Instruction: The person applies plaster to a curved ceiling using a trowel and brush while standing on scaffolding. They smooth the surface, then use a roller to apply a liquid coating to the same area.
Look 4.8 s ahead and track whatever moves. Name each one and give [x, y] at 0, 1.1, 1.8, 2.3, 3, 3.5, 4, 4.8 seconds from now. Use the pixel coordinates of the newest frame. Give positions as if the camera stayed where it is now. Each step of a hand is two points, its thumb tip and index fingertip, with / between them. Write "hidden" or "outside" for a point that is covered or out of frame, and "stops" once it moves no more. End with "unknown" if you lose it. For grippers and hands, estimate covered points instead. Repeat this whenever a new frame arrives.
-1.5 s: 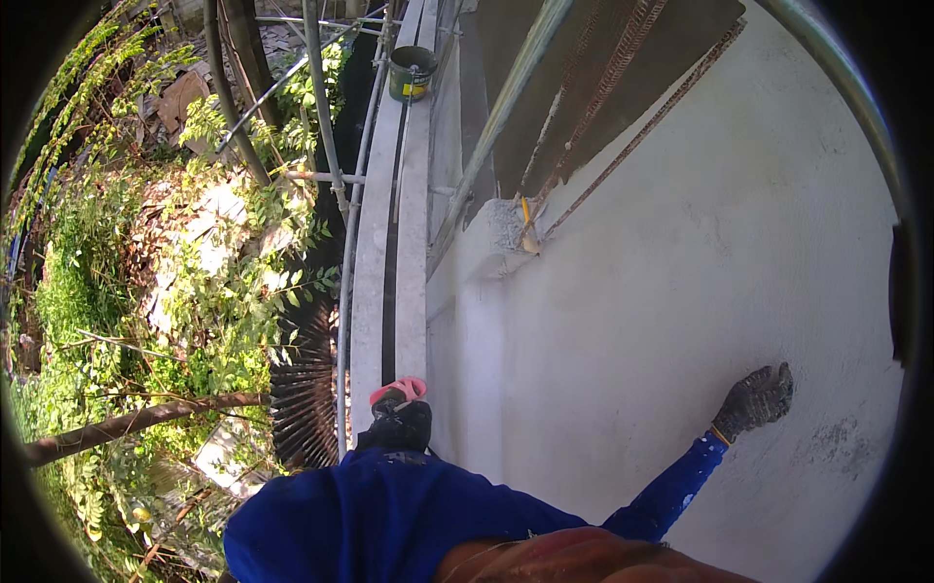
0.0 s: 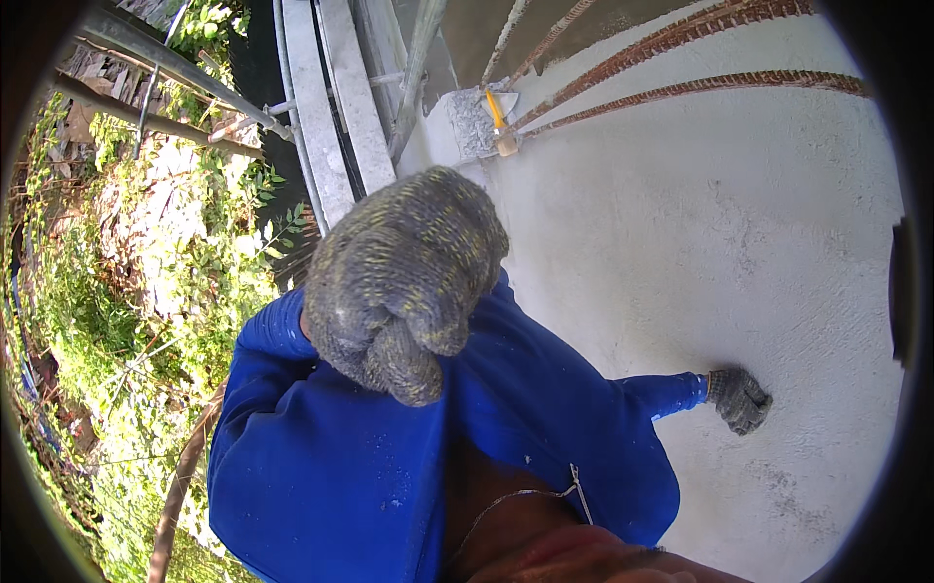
yellow-handled paintbrush: [501, 125] [501, 125] [501, 125] [501, 125] [505, 125] [507, 128] [512, 138] [533, 130]
left hand: [439, 408]/[469, 353] [300, 154]/[291, 157] [282, 151]/[271, 159] [277, 208]/[277, 208] [344, 231]/[326, 228] [346, 224]/[335, 225] [344, 220]/[338, 220] [343, 217]/[331, 229]
right hand: [760, 394]/[773, 411] [695, 296]/[716, 330] [566, 152]/[593, 148] [416, 184]/[421, 178] [500, 140]/[514, 140] [501, 142]/[514, 147] [508, 146]/[523, 153] [522, 132]/[537, 140]

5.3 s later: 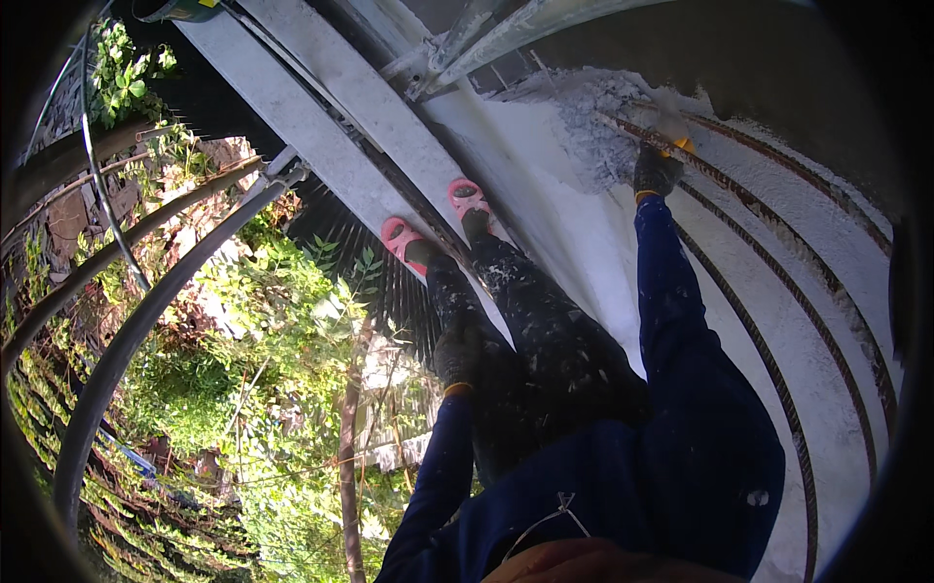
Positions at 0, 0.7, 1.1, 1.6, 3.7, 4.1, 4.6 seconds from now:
yellow-handled paintbrush: [679, 144] [578, 227] [489, 306] [474, 294] [522, 204] [467, 162] [395, 107]
wide metal putty knife: hidden [581, 199] [452, 296] [399, 341] [382, 313] [308, 297] [169, 262]
left hand: [473, 329]/[463, 320] [477, 323]/[464, 315] [484, 315]/[475, 294] [407, 338]/[416, 321] [405, 319]/[401, 310] [384, 316]/[382, 308] [196, 288]/[199, 283]
right hand: [645, 138]/[664, 136] [549, 220]/[554, 223] [490, 330]/[493, 309] [472, 333]/[463, 315] [534, 257]/[532, 223] [477, 211]/[481, 179] [385, 149]/[405, 123]

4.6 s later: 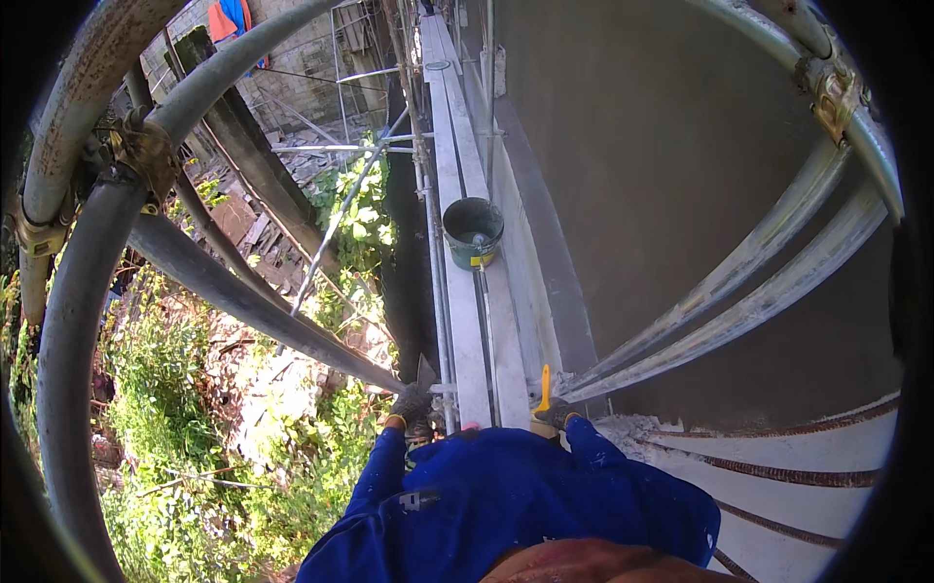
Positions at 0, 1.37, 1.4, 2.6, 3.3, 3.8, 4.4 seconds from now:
yellow-handled paintbrush: [544, 398] [569, 286] [570, 283] [570, 229] [556, 232] [545, 231] [548, 228]
wide metal putty knife: [425, 375] [371, 349] [371, 349] [437, 286] [504, 218] [543, 236] [541, 230]
left hand: [429, 396]/[423, 396] [382, 359]/[382, 367] [382, 359]/[382, 367] [442, 288]/[443, 294] [509, 219]/[506, 223] [546, 233]/[546, 239] [544, 226]/[547, 230]
right hand: [532, 412]/[543, 408] [565, 280]/[566, 284] [566, 278]/[567, 281] [564, 220]/[570, 224] [553, 227]/[557, 228] stops

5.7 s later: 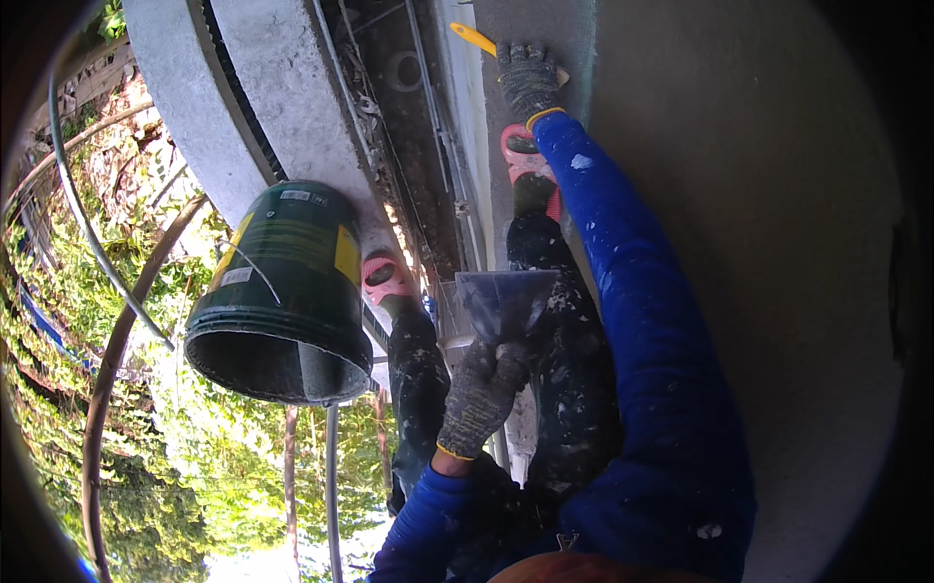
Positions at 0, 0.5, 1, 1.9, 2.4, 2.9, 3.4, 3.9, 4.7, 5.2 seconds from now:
yellow-handled paintbrush: [487, 44] [515, 37] [523, 36] [539, 39] stops
wide metal putty knife: [504, 305] [507, 302] [497, 300] [457, 57] [504, 6] outside outside outside outside outside
left hand: [516, 349]/[523, 351] [521, 345]/[527, 346] [514, 340]/[519, 336] [450, 273]/[444, 262] [460, 295]/[448, 275] [469, 293]/[458, 271] [477, 289]/[469, 269] [484, 288]/[472, 269] [484, 292]/[475, 272] [492, 291]/[484, 278]
right hand: [507, 66]/[505, 43] [533, 36]/[526, 18] [512, 50]/[517, 27] [477, 117]/[465, 109] outside outside outside outside outside [537, 70]/[552, 31]

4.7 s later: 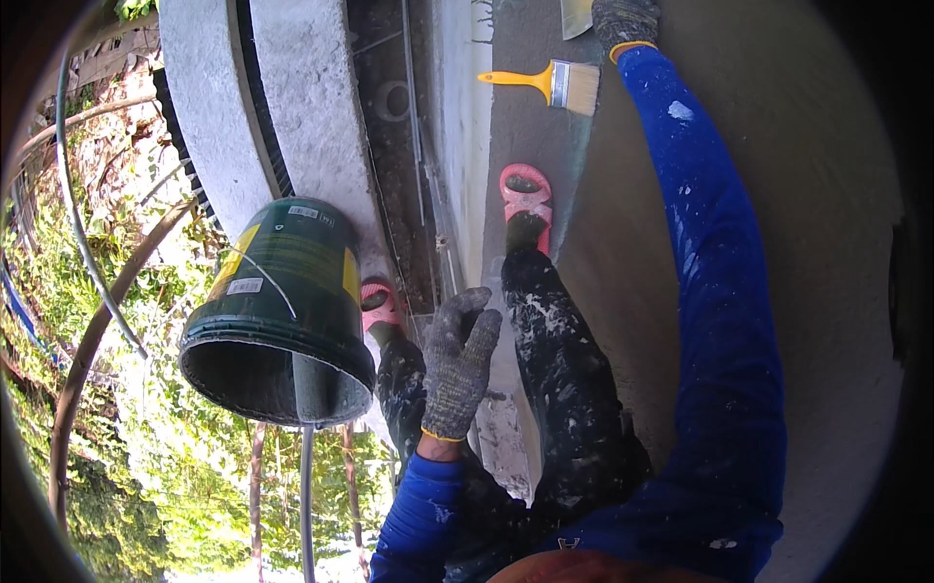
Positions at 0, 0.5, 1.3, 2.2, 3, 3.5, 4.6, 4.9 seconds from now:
wide metal putty knife: [578, 17] [598, 17] stops
dark green bucket: [280, 315] [280, 315] [280, 315] [289, 348] [292, 334] [289, 330] [359, 479] [378, 500]
long-handled paint roller: [311, 394] [311, 394] [311, 394] [340, 342] [367, 289] [344, 311] [382, 475] [394, 487]
left hand: [495, 319]/[484, 300] [498, 319]/[489, 306] [474, 339]/[469, 323] [366, 391]/[331, 375] [371, 332]/[373, 325] [369, 352]/[370, 339] [394, 495]/[386, 476] [387, 498]/[378, 486]
right hand: [614, 1]/outside [548, 115]/[566, 79] [278, 208]/[293, 195] [242, 368]/[216, 336] [275, 369]/[263, 349] [316, 389]/[310, 368] [351, 550]/[358, 523] [376, 566]/[366, 536]

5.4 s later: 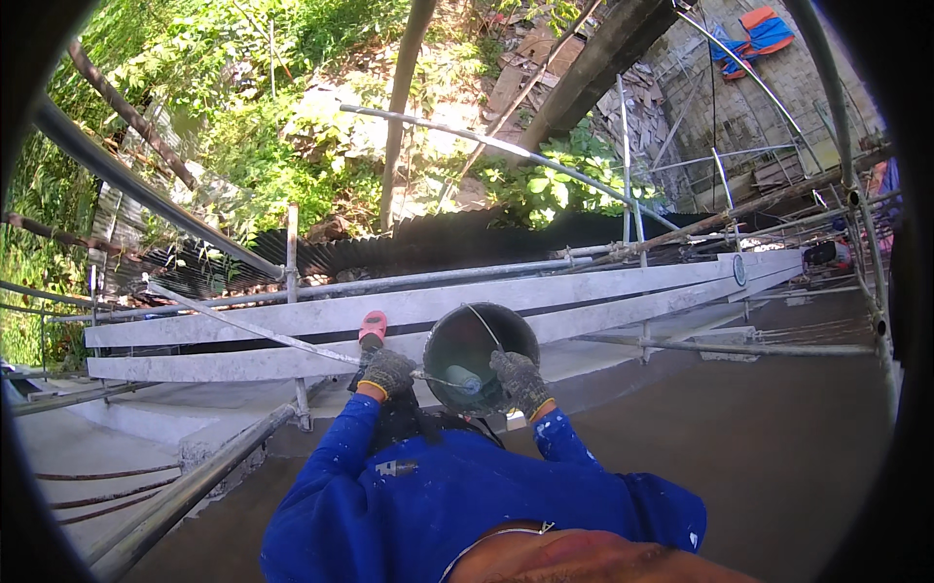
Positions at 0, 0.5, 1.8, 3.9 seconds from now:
dark green bucket: [480, 357] [442, 334] [331, 321] [130, 327]
long-handled paint roller: [460, 380] [443, 365] [367, 330] [148, 341]
left hand: [407, 377]/[406, 374] [400, 377]/[396, 374] [331, 361]/[326, 357] [143, 369]/[147, 372]
right hand: [493, 359]/[495, 366] [466, 340]/[469, 341] [377, 302]/[381, 310] [129, 308]/[132, 309]

